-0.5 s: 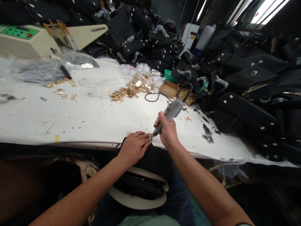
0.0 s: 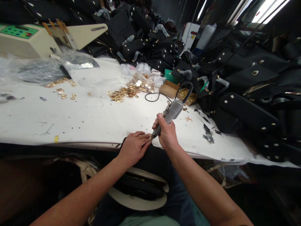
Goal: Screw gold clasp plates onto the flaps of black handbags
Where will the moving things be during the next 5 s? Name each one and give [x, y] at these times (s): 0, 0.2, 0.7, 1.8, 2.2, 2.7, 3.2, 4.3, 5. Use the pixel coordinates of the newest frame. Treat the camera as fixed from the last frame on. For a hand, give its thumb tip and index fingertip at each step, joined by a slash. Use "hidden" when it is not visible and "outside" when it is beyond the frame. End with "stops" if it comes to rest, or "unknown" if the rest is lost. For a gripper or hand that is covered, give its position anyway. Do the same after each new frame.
right hand: [159, 114]/[159, 120] [160, 114]/[159, 119] [159, 115]/[159, 119] [158, 113]/[157, 116] [155, 112]/[155, 115] [157, 112]/[156, 115] [157, 115]/[156, 119] stops

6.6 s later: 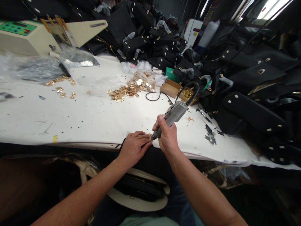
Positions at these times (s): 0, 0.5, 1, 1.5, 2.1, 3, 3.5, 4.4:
grey corded electric screwdriver: [172, 117] [171, 118] [172, 114] [167, 112] [156, 116] [170, 115] [170, 116] [169, 117]
right hand: [159, 116]/[159, 120] [158, 117]/[157, 121] [161, 112]/[159, 115] [154, 113]/[154, 116] [145, 121]/[150, 126] [158, 115]/[158, 123] [157, 115]/[157, 122] [157, 117]/[157, 124]

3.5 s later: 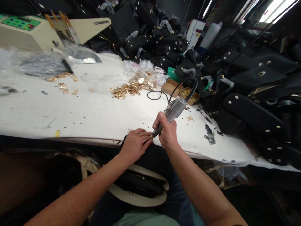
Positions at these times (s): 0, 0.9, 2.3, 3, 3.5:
grey corded electric screwdriver: [171, 114] [171, 115] [159, 118] [168, 113] [185, 113]
right hand: [159, 112]/[158, 120] [159, 114]/[158, 121] [145, 122]/[150, 129] [155, 116]/[155, 124] [173, 116]/[173, 116]

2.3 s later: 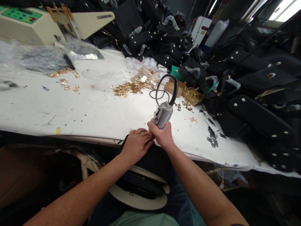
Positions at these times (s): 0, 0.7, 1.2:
grey corded electric screwdriver: [162, 119] [172, 115] [190, 115]
right hand: [148, 123]/[153, 130] [158, 118]/[158, 125] [177, 117]/[177, 117]

